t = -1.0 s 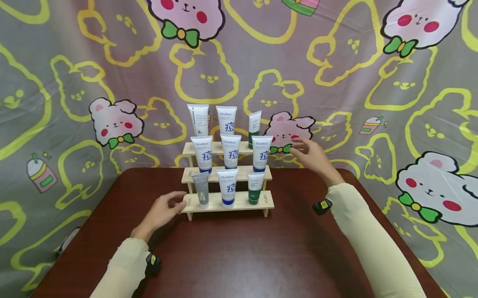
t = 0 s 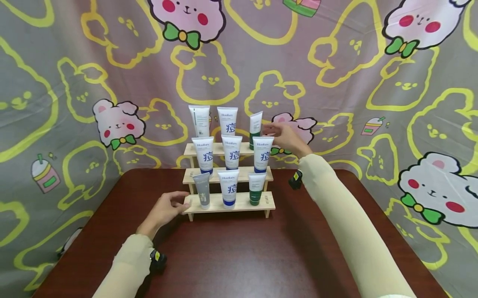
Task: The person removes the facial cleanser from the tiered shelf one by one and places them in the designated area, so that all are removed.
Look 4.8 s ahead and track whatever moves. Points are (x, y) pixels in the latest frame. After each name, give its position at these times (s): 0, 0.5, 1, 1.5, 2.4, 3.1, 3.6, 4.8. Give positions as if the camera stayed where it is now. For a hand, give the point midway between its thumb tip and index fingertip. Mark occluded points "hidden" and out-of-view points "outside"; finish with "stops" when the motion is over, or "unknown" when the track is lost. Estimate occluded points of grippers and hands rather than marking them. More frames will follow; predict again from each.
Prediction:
small white and green cleanser tube: (255, 130) (255, 130) (259, 131) (268, 129) (285, 136) (291, 145) (293, 156) (292, 174)
right hand: (264, 133) (261, 133) (262, 134) (269, 132) (285, 136) (293, 146) (294, 157) (294, 174)

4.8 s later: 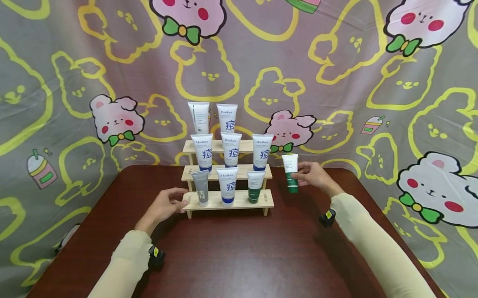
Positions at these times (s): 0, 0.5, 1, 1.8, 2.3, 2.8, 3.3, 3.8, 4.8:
small white and green cleanser tube: (291, 173) (290, 184) (290, 188) (288, 190) stops
right hand: (293, 172) (293, 182) (293, 185) (292, 188) (291, 188) (291, 190) (292, 189) (296, 177) (291, 132)

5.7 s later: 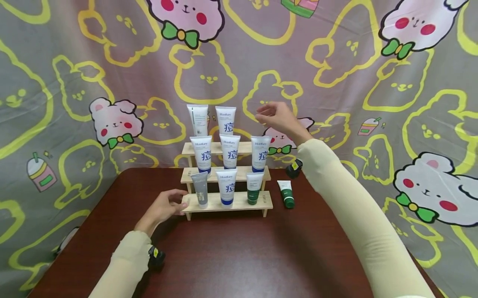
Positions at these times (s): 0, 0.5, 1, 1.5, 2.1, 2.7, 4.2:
white cleanser tube with blue band: (226, 126) (226, 126) (227, 126) (227, 126) (229, 126) (237, 107) (294, 105)
right hand: (256, 114) (242, 113) (235, 113) (232, 118) (233, 121) (243, 100) (300, 97)

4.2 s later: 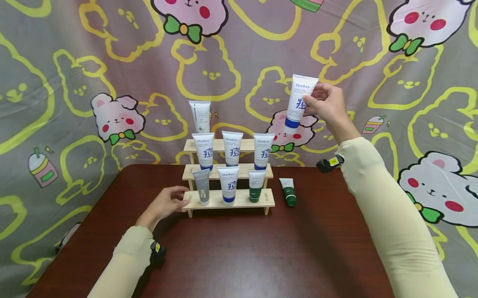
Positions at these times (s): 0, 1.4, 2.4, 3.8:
white cleanser tube with blue band: (298, 103) (304, 156) (307, 177) (309, 188)
right hand: (305, 94) (308, 146) (309, 166) (313, 176)

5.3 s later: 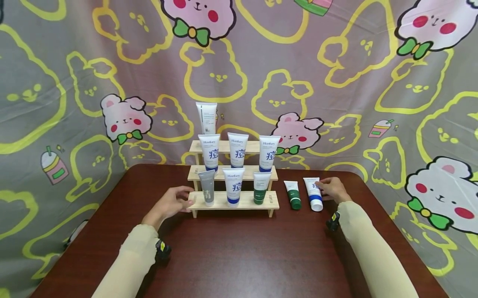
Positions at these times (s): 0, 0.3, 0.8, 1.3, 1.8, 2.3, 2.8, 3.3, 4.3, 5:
right hand: (319, 184) (318, 184) (321, 179) (309, 154) (290, 132) (274, 111) (252, 108) (228, 114) (211, 116) (213, 112)

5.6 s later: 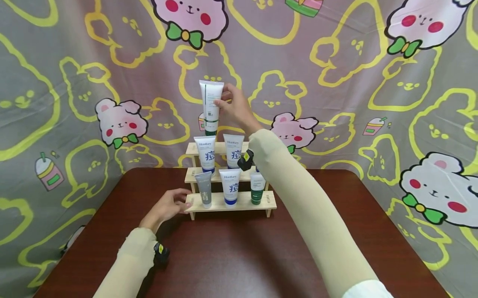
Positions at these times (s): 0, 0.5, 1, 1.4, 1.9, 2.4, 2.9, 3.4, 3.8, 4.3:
large white cleanser tube with green cap: (211, 108) (214, 100) (231, 107) (252, 116) (286, 131) (308, 147) (321, 158) (330, 169) (332, 176) (333, 183)
right hand: (215, 97) (218, 86) (235, 92) (256, 101) (291, 117) (314, 133) (326, 146) (333, 156) (336, 164) (337, 171)

